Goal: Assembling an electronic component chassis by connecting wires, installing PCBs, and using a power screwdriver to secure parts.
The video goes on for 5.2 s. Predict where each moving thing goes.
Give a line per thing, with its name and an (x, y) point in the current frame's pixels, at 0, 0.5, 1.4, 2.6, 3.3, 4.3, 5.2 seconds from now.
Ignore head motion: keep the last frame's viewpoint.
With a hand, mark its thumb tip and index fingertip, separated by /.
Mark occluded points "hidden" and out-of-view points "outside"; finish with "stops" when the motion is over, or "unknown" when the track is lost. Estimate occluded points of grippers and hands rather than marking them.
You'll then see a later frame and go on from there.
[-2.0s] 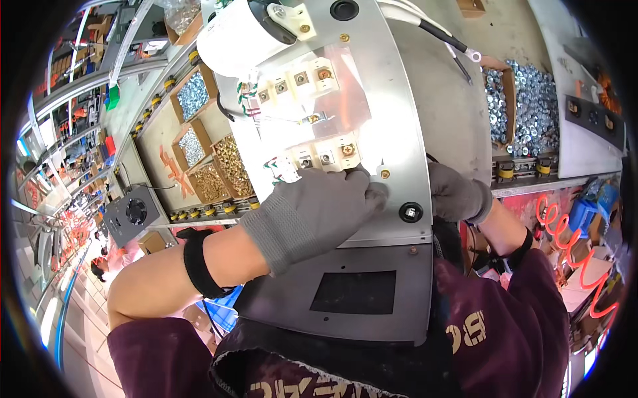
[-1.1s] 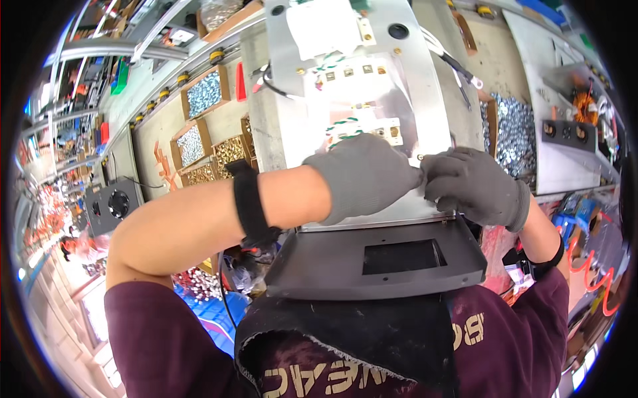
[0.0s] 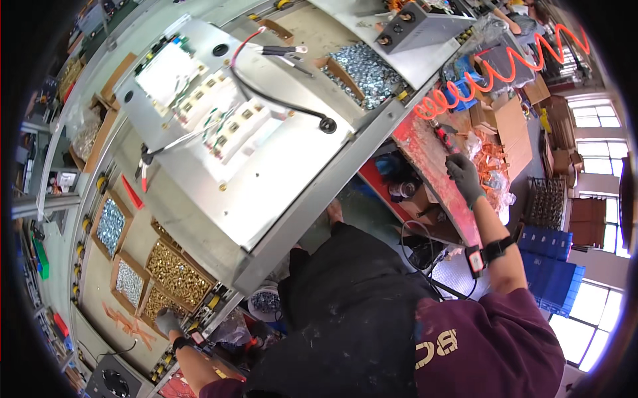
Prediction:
red and grey pneumatic screwdriver: (449, 144) (443, 136) (321, 302) (310, 299) (313, 307) (373, 290) (420, 193)
left hand: (168, 309)/(167, 307) (161, 332)/(164, 332) (247, 281)/(256, 274) (239, 230)/(243, 224) (175, 311)/(170, 311) (292, 236)/(311, 245) (318, 92)/(333, 83)
right hand: (448, 163)/(448, 157) (449, 148)/(441, 146) (336, 312)/(337, 281) (323, 316)/(324, 292) (331, 325)/(330, 291) (372, 318)/(368, 283) (382, 233)/(373, 213)

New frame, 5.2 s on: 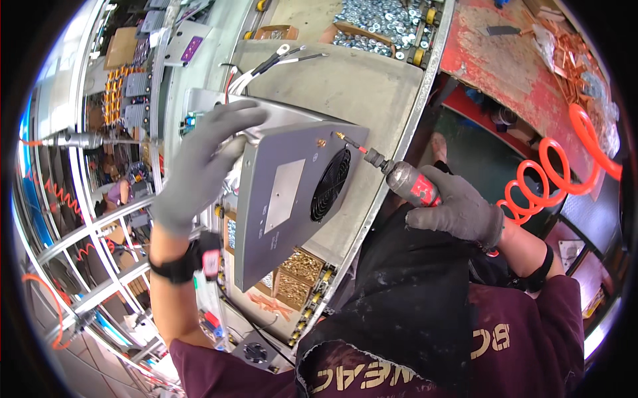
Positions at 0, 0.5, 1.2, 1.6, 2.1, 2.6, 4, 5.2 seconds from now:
metal chassis with circuit board and fan panel: (269, 164) (267, 159) (261, 166) (261, 166) (261, 166) (249, 153) (231, 184) (230, 213)
red and grey pneumatic screwdriver: (409, 183) (415, 177) (385, 172) (434, 121) (492, 29) (243, 106) hidden hidden
black fan cable with white plug: (227, 92) (227, 92) (225, 112) (288, 123) (204, 236) stops
left hand: (244, 151)/(260, 123) (306, 151)/(322, 129) (318, 143)/(321, 122) (270, 121)/(278, 112) (175, 188)/(171, 181) (192, 161)/(196, 158) (305, 249)/(305, 243) (289, 236)/(285, 229)
right hand: (410, 219)/(415, 189) (406, 220)/(414, 191) (406, 211)/(418, 178) (467, 155)/(461, 123) (484, 39)/(486, 17) (267, 270)/(255, 267) (300, 100)/(311, 115) (294, 212)/(298, 208)

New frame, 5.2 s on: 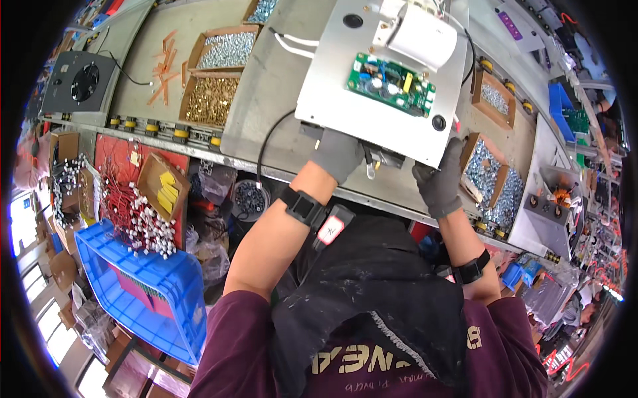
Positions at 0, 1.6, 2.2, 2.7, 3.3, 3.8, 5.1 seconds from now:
thin red wire with white connector: hidden hidden hidden hidden hidden (238, 156) (310, 152)
thin black wire with ring terminal: hidden hidden hidden hidden (63, 143) (250, 184) (344, 175)
left hand: (365, 119)/(371, 112) (385, 129)/(387, 112) (184, 167)/(193, 159) (98, 169)/(97, 174) (43, 171)/(42, 166) (205, 189)/(203, 168) (389, 234)/(397, 226)
right hand: (425, 149)/(418, 146) (400, 149)/(400, 134) (419, 152)/(414, 139) (449, 201)/(446, 205) (255, 178)/(258, 167) (260, 210)/(248, 186) (400, 237)/(391, 247)

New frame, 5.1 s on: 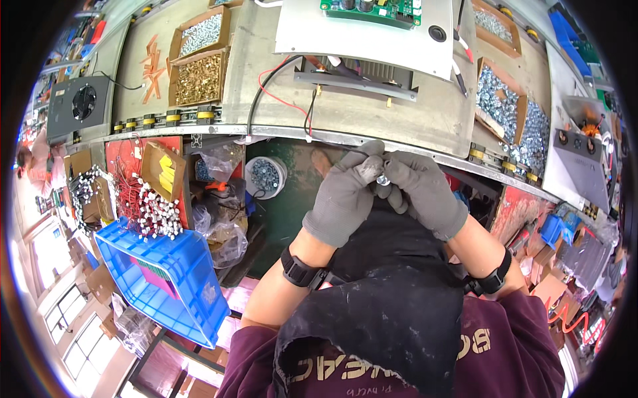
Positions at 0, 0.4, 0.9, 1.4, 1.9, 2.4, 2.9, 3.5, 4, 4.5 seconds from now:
thin black wire with ring terminal: (312, 109) (312, 109) (364, 114) (346, 97) (352, 96) (334, 101) (317, 107) (333, 111) (339, 113) (320, 118)
left hand: (371, 161)/(385, 154) (302, 156)/(307, 141) (354, 67)/(345, 65) (362, 81)/(359, 70) (362, 67)/(366, 66) (349, 68)/(342, 56) (356, 70)/(362, 60) (364, 72)/(370, 63) (376, 74)/(381, 64) (373, 73)/(379, 63)
right hand: (389, 165)/(383, 182) (403, 147)/(393, 155) (403, 85)/(394, 72) (391, 83)/(383, 70) (396, 78)/(385, 65) (391, 80)/(388, 66) (400, 72)/(391, 66) (415, 69)/(407, 70) (434, 77)/(427, 80) (435, 79)/(428, 82)

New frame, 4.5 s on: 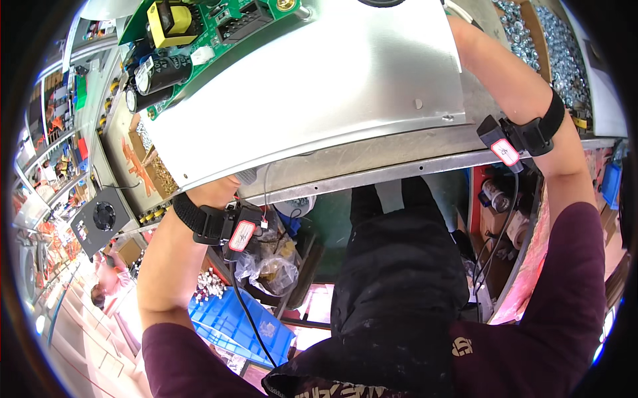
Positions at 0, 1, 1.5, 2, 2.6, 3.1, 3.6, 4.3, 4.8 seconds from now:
thin black wire with ring terminal: (267, 174) hidden hidden hidden hidden hidden hidden hidden (142, 282)
left hand: (275, 105)/(276, 84) (265, 124)/(264, 102) (274, 128)/(266, 108) (254, 150)/(245, 130) (253, 153)/(244, 131) (253, 156)/(242, 133) (256, 155)/(246, 132) (266, 316)/(265, 297) (152, 348)/(150, 303)
right hand: (366, 53)/(362, 60) outside unknown

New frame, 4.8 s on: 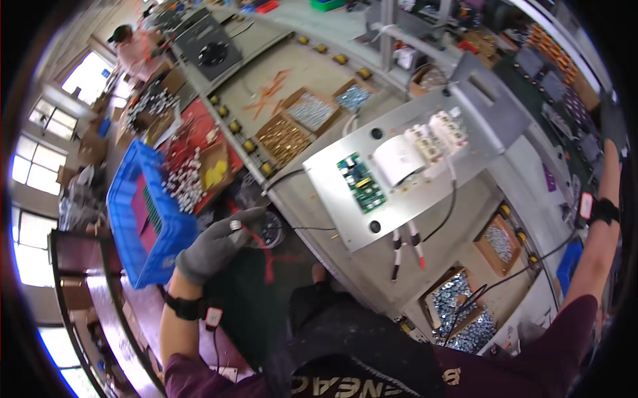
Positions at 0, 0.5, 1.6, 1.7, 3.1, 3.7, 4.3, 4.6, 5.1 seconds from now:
metal chassis with circuit board and fan panel: (409, 159) (409, 159) (390, 161) (390, 158) (395, 161) (400, 203) (428, 260) (449, 272) (449, 272)
silver air wrench with long socket shaft: (562, 188) (579, 159) hidden hidden (591, 139) (591, 139) hidden hidden hidden
thin red wire with white connector: (265, 254) (270, 264) (367, 247) (364, 244) (342, 238) hidden hidden hidden hidden
left hand: (249, 233)/(263, 212) (298, 216)/(299, 216) (355, 222)/(364, 217) (353, 224)/(361, 219) (314, 193)/(320, 183) (370, 97)/(367, 111) (296, 145)/(292, 139) (288, 155)/(285, 154) (277, 132)/(279, 131)

